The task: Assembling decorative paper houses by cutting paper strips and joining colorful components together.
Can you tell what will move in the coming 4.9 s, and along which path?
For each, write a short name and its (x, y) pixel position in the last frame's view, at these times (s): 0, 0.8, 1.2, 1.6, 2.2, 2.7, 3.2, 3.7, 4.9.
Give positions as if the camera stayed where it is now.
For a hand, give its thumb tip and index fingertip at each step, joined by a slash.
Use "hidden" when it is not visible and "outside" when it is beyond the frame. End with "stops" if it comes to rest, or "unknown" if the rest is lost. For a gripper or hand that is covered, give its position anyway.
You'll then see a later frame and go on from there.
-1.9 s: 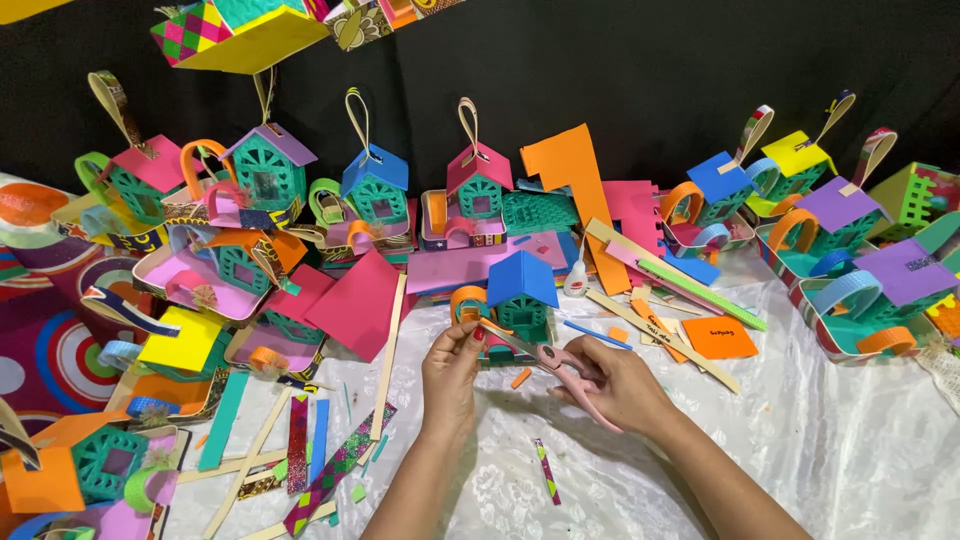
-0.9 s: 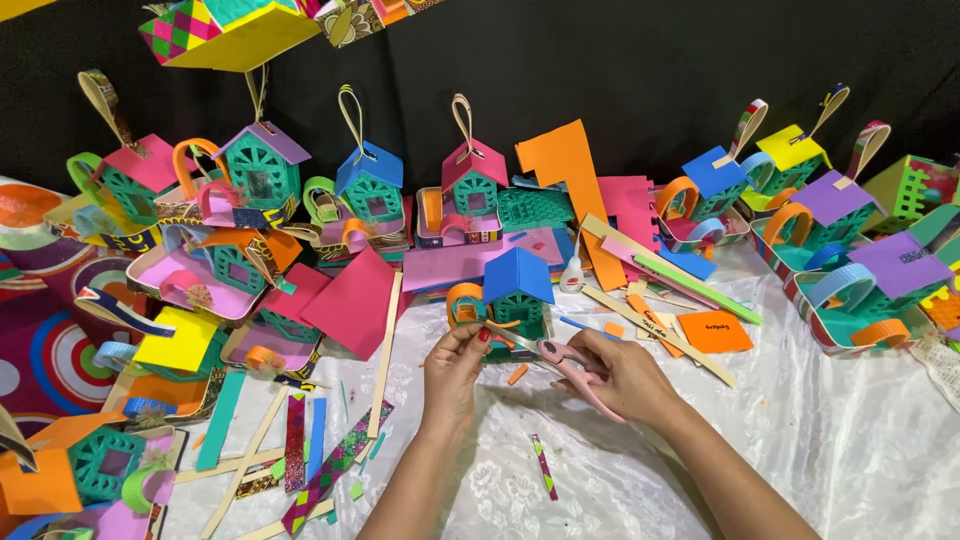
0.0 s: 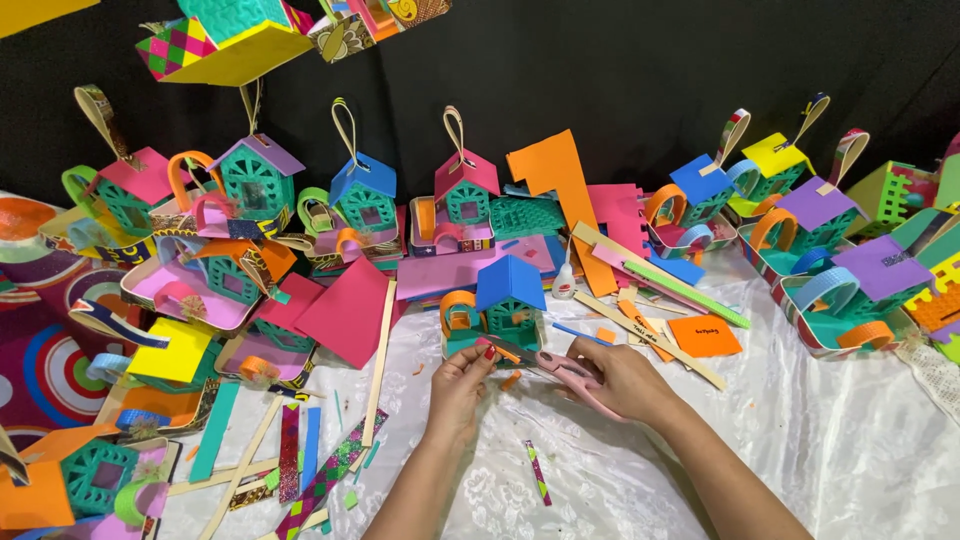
pink-handled scissors: (559, 368) (607, 342) (620, 324) (614, 329) (650, 337) stops
thin orange strip: (507, 355) (473, 352) (466, 356) (469, 363) (472, 365) (471, 365) (471, 366) (472, 367) (513, 392)
left hand: (493, 350)/(490, 347) (463, 347)/(457, 340) (457, 353)/(461, 335) (461, 357)/(468, 342) (463, 359)/(470, 346) (463, 360)/(469, 348) (462, 360)/(468, 348) (462, 361)/(468, 348) (497, 379)/(492, 379)
right hand: (562, 393)/(571, 365) (615, 371)/(626, 341) (619, 360)/(644, 326) (621, 345)/(623, 330) (522, 345)/(523, 342) (521, 343)/(524, 343) (570, 336)/(564, 327) (581, 343)/(568, 332) (579, 338)/(580, 336)

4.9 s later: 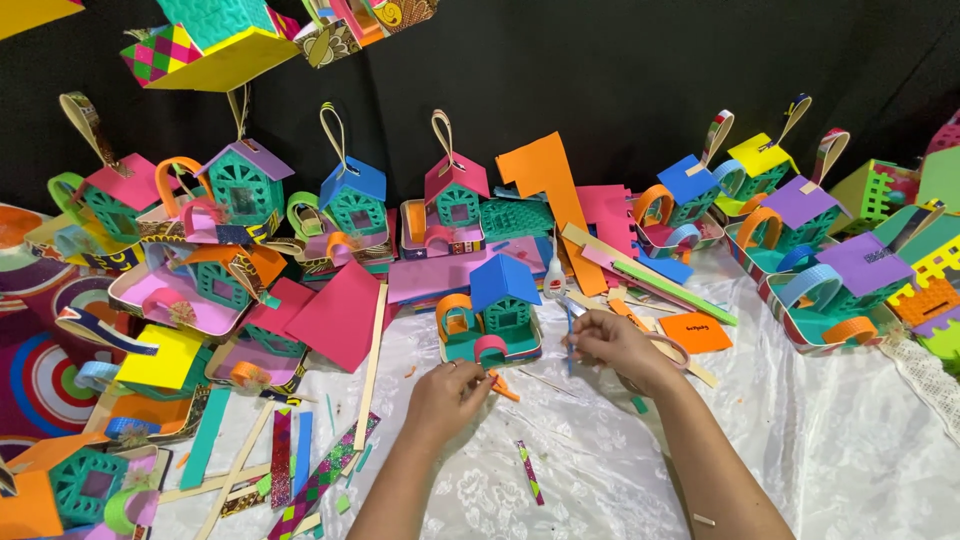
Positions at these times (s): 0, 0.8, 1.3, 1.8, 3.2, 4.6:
pink-handled scissors: (660, 348) (660, 348) (607, 334) (599, 344) (584, 364) (584, 363)
thin blue strip: (570, 333) (517, 368) (496, 350) (486, 343) (500, 345) (501, 343)
left hand: (489, 381)/(485, 381) (500, 389)/(508, 373) (485, 376)/(488, 359) (482, 373)/(487, 358) (502, 386)/(503, 368) (497, 388)/(502, 367)
right hand: (570, 339)/(571, 337) (601, 347)/(593, 341) (640, 366)/(644, 354) (615, 381)/(623, 356) (593, 395)/(609, 371) (592, 391)/(611, 371)

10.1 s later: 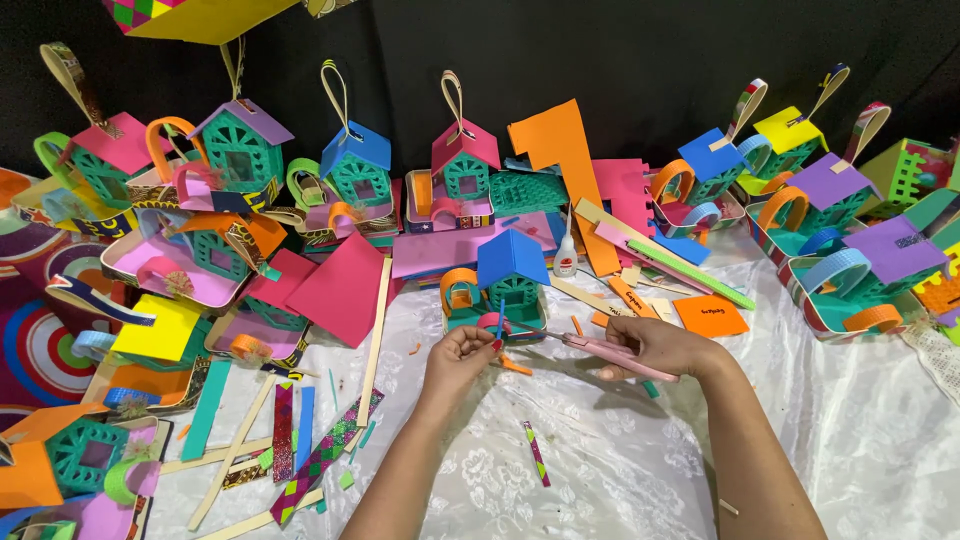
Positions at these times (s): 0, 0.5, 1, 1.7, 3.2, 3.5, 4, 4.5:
pink-handled scissors: (590, 347) (588, 345) (584, 345) (585, 346) (636, 312) (636, 316) (634, 311) (647, 311)
thin blue strip: (501, 326) (495, 331) (499, 330) (499, 333) hidden hidden (545, 398) (545, 398)
left hand: (497, 349)/(491, 337) (484, 335)/(488, 336) (501, 351)/(493, 337) (500, 351)/(499, 336) (480, 351)/(486, 339) (504, 364)/(516, 358) (445, 330)/(436, 313) (448, 335)/(433, 314)
right hand: (599, 376)/(620, 355) (597, 375)/(619, 354) (595, 379)/(617, 357) (593, 380)/(617, 357) (645, 344)/(668, 329) (645, 348)/(663, 330) (640, 316)/(659, 319) (586, 274)/(591, 255)

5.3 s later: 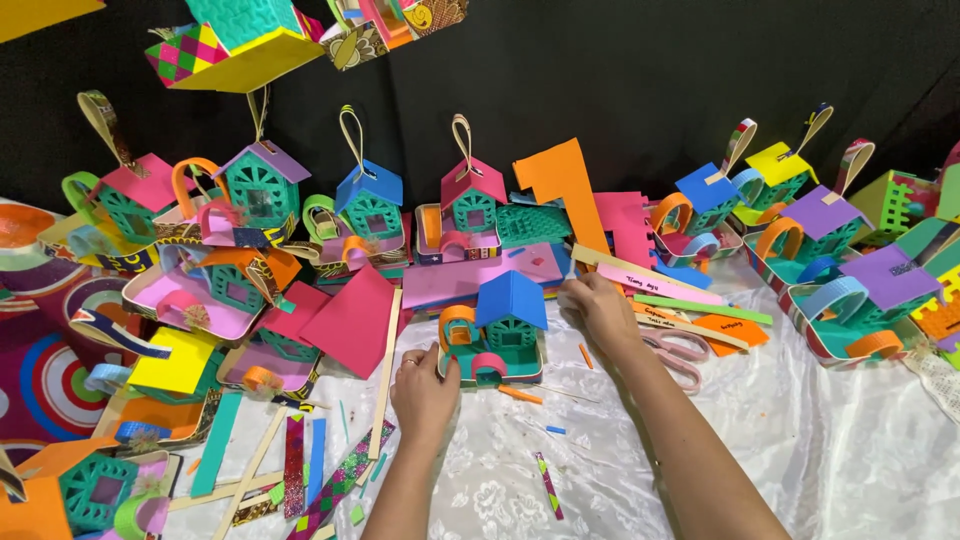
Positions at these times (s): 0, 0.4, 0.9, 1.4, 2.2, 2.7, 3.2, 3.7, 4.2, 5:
blue-roofed house in a teal tray with orange and pink arches: (495, 330) (495, 330) (492, 316) (512, 350) (477, 301) (453, 287) (452, 290) (487, 305) (481, 317) (482, 326)
left hand: (452, 364)/(436, 347) (444, 362)/(438, 348) (439, 355)/(427, 325) (457, 354)/(457, 321) (433, 345)/(425, 326) (411, 342)/(407, 327) (410, 343)/(404, 327) (442, 344)/(432, 324) (428, 353)/(423, 326) (438, 355)/(420, 323)
right hand: (577, 312)/(561, 300) (580, 303)/(571, 297) (545, 352)/(545, 331) (556, 339)/(559, 322) (516, 379)/(497, 370) (526, 350)/(523, 348) (507, 328)/(506, 327) (574, 370)/(571, 360) (573, 377)/(573, 373) (527, 404)/(528, 385)

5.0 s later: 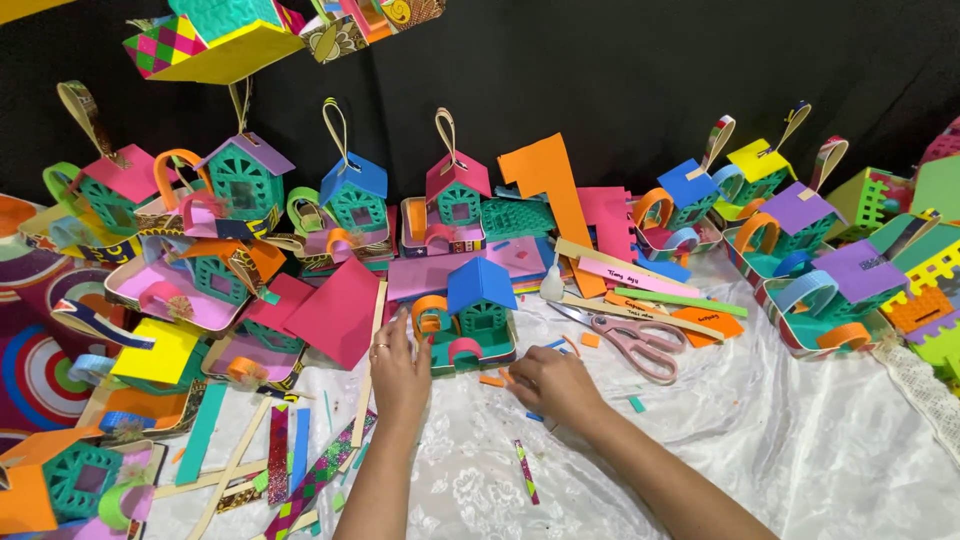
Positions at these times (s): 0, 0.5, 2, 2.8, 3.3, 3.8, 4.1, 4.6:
pink-handled scissors: (624, 336) (624, 336) (614, 340) (605, 336) (576, 362) stops
thin orange strip: (510, 376) (549, 348) (556, 371) (473, 351) (482, 348) (490, 356) stops
left hand: (423, 344)/(405, 311) (454, 374)/(441, 347) (533, 379)/(538, 372) (474, 359)/(471, 336) (470, 355)/(469, 345) (474, 364)/(481, 347) (470, 369)/(483, 354) (471, 370)/(485, 355)
right hand: (509, 390)/(511, 373) (559, 358)/(551, 346) (640, 360)/(637, 348) (608, 370)/(609, 336) (585, 399)/(574, 354) (587, 400)/(583, 356) stops

